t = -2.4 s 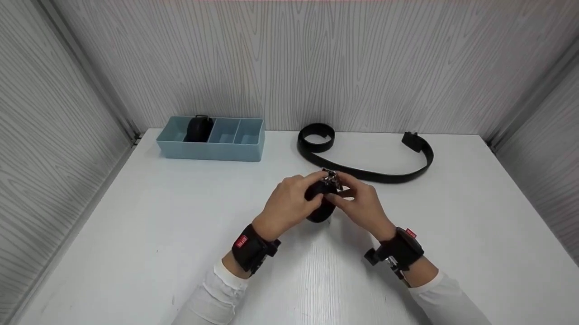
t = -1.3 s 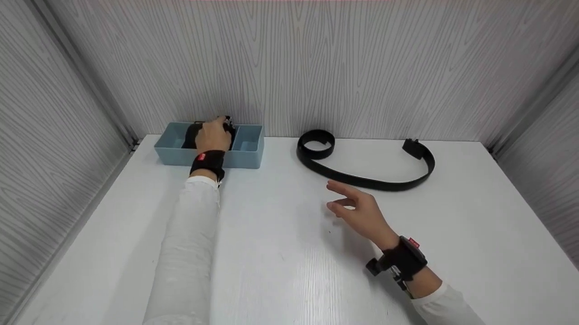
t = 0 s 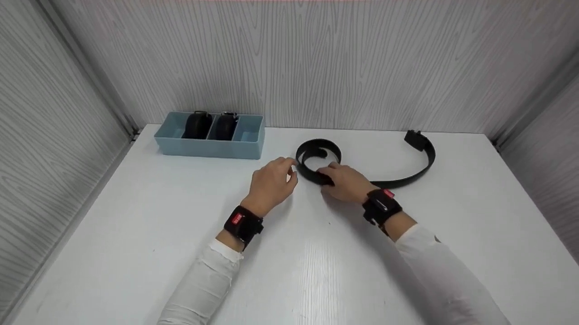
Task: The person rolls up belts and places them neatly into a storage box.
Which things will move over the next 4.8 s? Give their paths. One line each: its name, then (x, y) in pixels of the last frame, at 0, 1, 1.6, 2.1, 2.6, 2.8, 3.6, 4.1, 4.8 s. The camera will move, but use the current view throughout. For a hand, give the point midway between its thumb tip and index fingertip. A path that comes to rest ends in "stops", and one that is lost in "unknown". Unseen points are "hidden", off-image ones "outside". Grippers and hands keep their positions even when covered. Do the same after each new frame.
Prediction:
black belt with dark buckle: (348, 179) (347, 207) (345, 192) (338, 188) (334, 192) (334, 193) (336, 191) (333, 192) (335, 197)
left hand: (292, 165) (312, 207) (325, 191) (327, 182) (329, 182) (330, 184) (324, 175) (315, 179) (322, 181)
right hand: (316, 176) (342, 206) (344, 172) (340, 169) (330, 177) (329, 178) (333, 171) (328, 174) (331, 180)

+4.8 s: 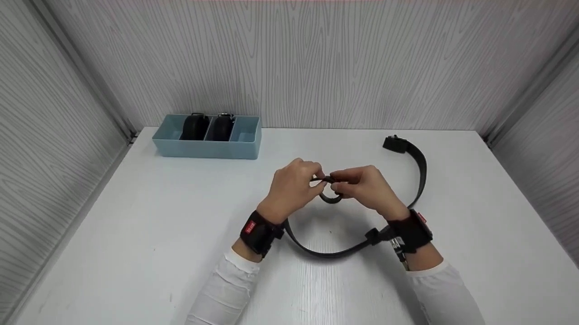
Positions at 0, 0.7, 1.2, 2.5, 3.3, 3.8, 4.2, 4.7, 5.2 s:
black belt with dark buckle: (331, 193) (323, 188) (324, 192) (323, 185) (324, 184) (326, 184) (323, 193) (326, 183) (328, 188)

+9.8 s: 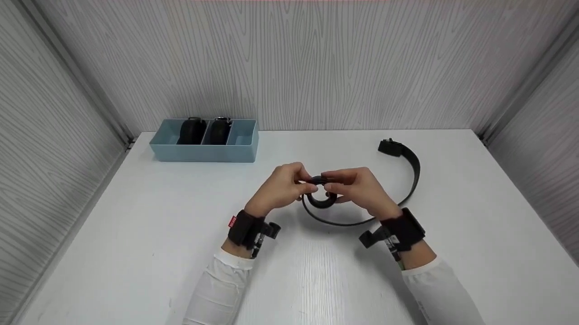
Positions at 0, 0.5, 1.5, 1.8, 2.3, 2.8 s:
black belt with dark buckle: (323, 194) (321, 186) (322, 193) (324, 179) (322, 191) (322, 182)
right hand: (320, 176) (321, 170) (321, 174) (327, 164) (321, 173) (325, 165)

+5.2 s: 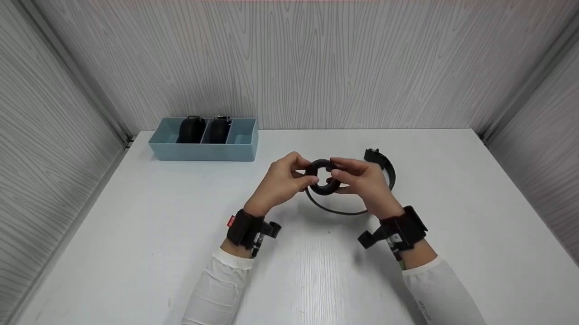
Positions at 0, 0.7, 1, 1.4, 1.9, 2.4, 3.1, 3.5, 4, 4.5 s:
black belt with dark buckle: (324, 179) (323, 187) (323, 183) (323, 190) (323, 183) (322, 190) (322, 190) (322, 183) (322, 191) (322, 191)
right hand: (327, 163) (324, 168) (325, 166) (321, 173) (325, 166) (322, 172) (321, 172) (324, 167) (322, 172) (321, 172)

